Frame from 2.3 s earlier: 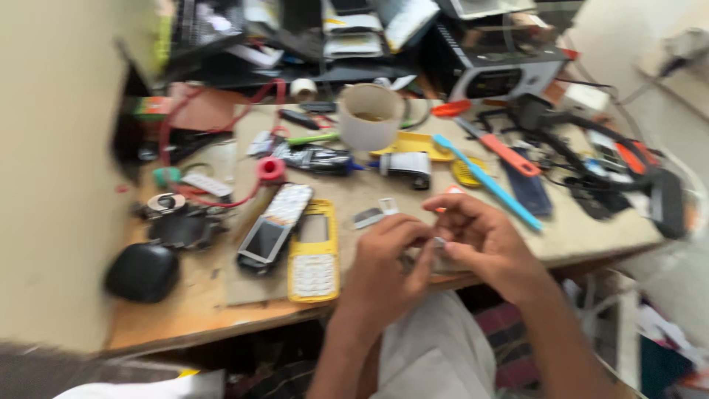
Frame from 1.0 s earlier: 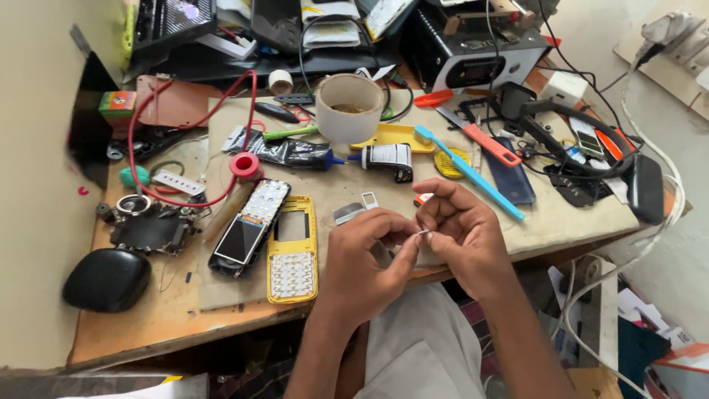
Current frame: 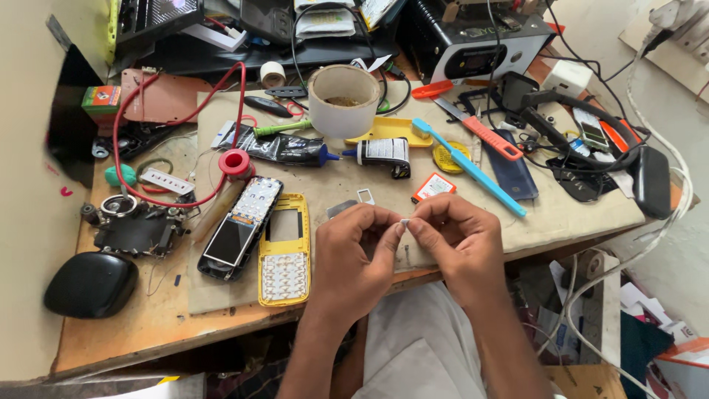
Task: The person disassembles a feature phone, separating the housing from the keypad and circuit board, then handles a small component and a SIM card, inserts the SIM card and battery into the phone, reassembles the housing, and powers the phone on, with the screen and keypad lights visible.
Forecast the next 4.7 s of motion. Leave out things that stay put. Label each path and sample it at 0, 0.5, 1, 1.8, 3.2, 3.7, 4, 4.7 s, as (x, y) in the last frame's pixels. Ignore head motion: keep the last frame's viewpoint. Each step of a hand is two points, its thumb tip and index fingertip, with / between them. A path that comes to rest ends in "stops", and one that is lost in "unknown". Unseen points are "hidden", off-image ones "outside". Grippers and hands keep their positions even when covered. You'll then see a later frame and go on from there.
small SIM card: (404, 222) (408, 224) (416, 232) (412, 229) (409, 207) (416, 207) (419, 208) (396, 226)
white SIM adapter frame: (364, 196) (364, 196) (364, 196) (364, 196) (364, 196) (380, 216) (388, 227) (388, 230)
left hand: (401, 226)/(398, 226) (400, 229)/(399, 225) (407, 235)/(407, 227) (410, 234)/(404, 226) (357, 229)/(359, 187) (358, 210)/(362, 207) (380, 213)/(381, 192) (376, 241)/(376, 225)
right hand: (411, 227)/(415, 222) (417, 229)/(421, 199) (420, 242)/(414, 199) (419, 239)/(418, 188) (414, 207)/(416, 202) (425, 211)/(421, 196) (427, 211)/(425, 197) (404, 230)/(402, 219)

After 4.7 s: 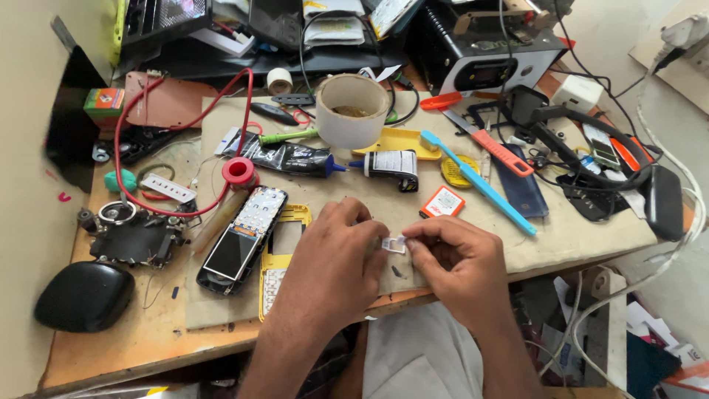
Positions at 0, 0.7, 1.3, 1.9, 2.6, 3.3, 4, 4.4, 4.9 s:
small SIM card: (401, 241) (403, 250) (403, 248) (406, 253) (406, 255) (404, 253) (401, 252) (402, 257) (403, 264)
white SIM adapter frame: (393, 245) (397, 249) (400, 248) (402, 252) (401, 254) (400, 252) (397, 251) (398, 257) (400, 265)
left hand: (381, 256)/(382, 239) (389, 266)/(381, 251) (397, 285)/(394, 256) (404, 297)/(403, 269) (407, 293)/(403, 274) (402, 289)/(401, 270) (402, 305)/(400, 267) (406, 316)/(410, 268) (397, 269)/(389, 234)
right hand: (409, 245)/(407, 233) (413, 260)/(416, 248) (420, 269)/(410, 245) (427, 274)/(414, 248) (428, 273)/(420, 249) (443, 274)/(421, 248) (433, 263)/(420, 256) (438, 292)/(427, 265) (429, 279)/(428, 248)

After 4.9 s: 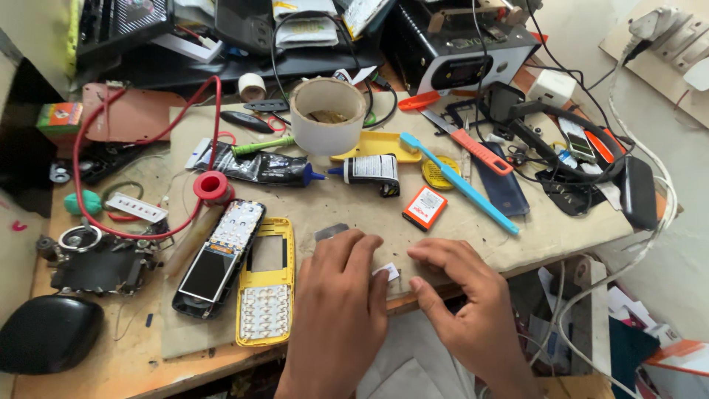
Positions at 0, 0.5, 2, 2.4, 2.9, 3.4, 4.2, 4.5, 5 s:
small SIM card: (389, 272) hidden hidden hidden hidden hidden (400, 244) (391, 230) (343, 216)
white SIM adapter frame: (385, 273) (385, 272) hidden hidden hidden hidden (399, 245) (390, 232) (342, 216)
black feature phone body: (219, 258) (219, 258) (219, 258) (219, 258) (219, 258) (219, 258) (232, 248) (214, 257) (210, 234)
left hand: (383, 277)/(373, 242) (384, 320)/(377, 275) (406, 299)/(403, 283) (398, 298)/(398, 286) (406, 303)/(412, 242) (396, 303)/(401, 250) (251, 288)/(206, 250) (214, 276)/(193, 259) (208, 249)/(183, 230)
right hand: (415, 284)/(413, 253) (398, 308)/(393, 269) (432, 303)/(425, 270) (430, 304)/(423, 271) (426, 302)/(424, 274) (419, 291)/(404, 267) (413, 246)/(402, 236) (404, 231)/(394, 225) (353, 219)/(340, 199)

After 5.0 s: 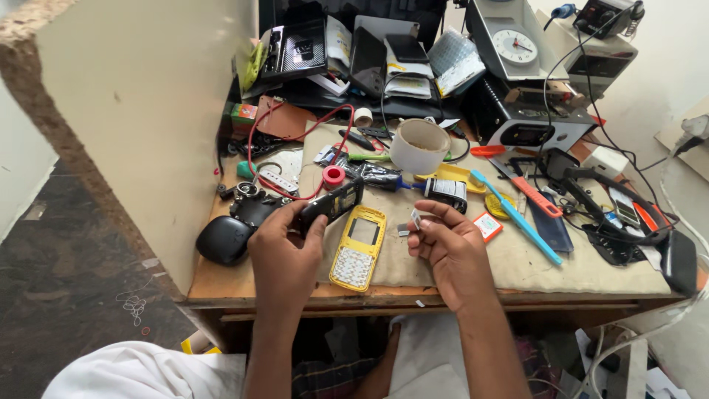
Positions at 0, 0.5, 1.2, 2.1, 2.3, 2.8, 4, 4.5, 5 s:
small SIM card: (418, 221) (423, 236) (383, 326) (432, 342) (433, 352) (431, 374) (398, 362) (401, 368) (400, 372)
white SIM adapter frame: (417, 221) (422, 236) (383, 326) (432, 342) (433, 352) (431, 374) (399, 367) (402, 373) (400, 377)
black feature phone body: (327, 207) (302, 250) (363, 314) (371, 331) (377, 334) (387, 341) (400, 343) (402, 346) (402, 349)
left hand: (322, 217)/(307, 201) (274, 201)/(286, 213) (324, 249)/(371, 244) (325, 262)/(375, 245) (329, 266)/(383, 246) (337, 267)/(395, 253) (363, 274)/(408, 271) (371, 275)/(413, 275) (373, 278)/(417, 279)
right hand: (426, 224)/(417, 208) (428, 239)/(421, 227) (394, 334)/(384, 311) (457, 347)/(444, 330) (453, 359)/(443, 341) (444, 390)/(441, 367) (424, 354)/(407, 329) (423, 392)/(402, 359) (412, 396)/(399, 358)

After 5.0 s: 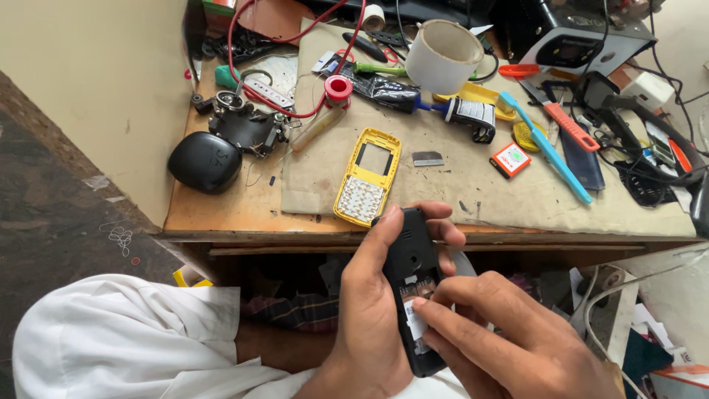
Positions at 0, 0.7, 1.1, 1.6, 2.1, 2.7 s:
small SIM card: (415, 316) (423, 344) (371, 306) (310, 263) (308, 270) (304, 279)
white SIM adapter frame: (415, 320) (423, 348) (372, 314) (314, 273) (311, 279) (308, 287)
black feature phone body: (420, 292) (424, 314) (435, 314) (320, 256) (306, 251) (313, 268)
orange phone battery: (511, 160) (511, 160) (511, 160) (511, 160) (507, 162) (562, 168)
left hand: (388, 212)/(440, 214) (395, 237)/(454, 229) (412, 243)/(468, 239) (265, 192)/(321, 180) (251, 189)/(313, 177) (266, 187)/(327, 179)
right hand: (427, 339)/(417, 301) (441, 382)/(420, 338) (439, 350)/(451, 326) (466, 245)/(464, 241) (493, 170)/(514, 139) (562, 169)/(582, 160)

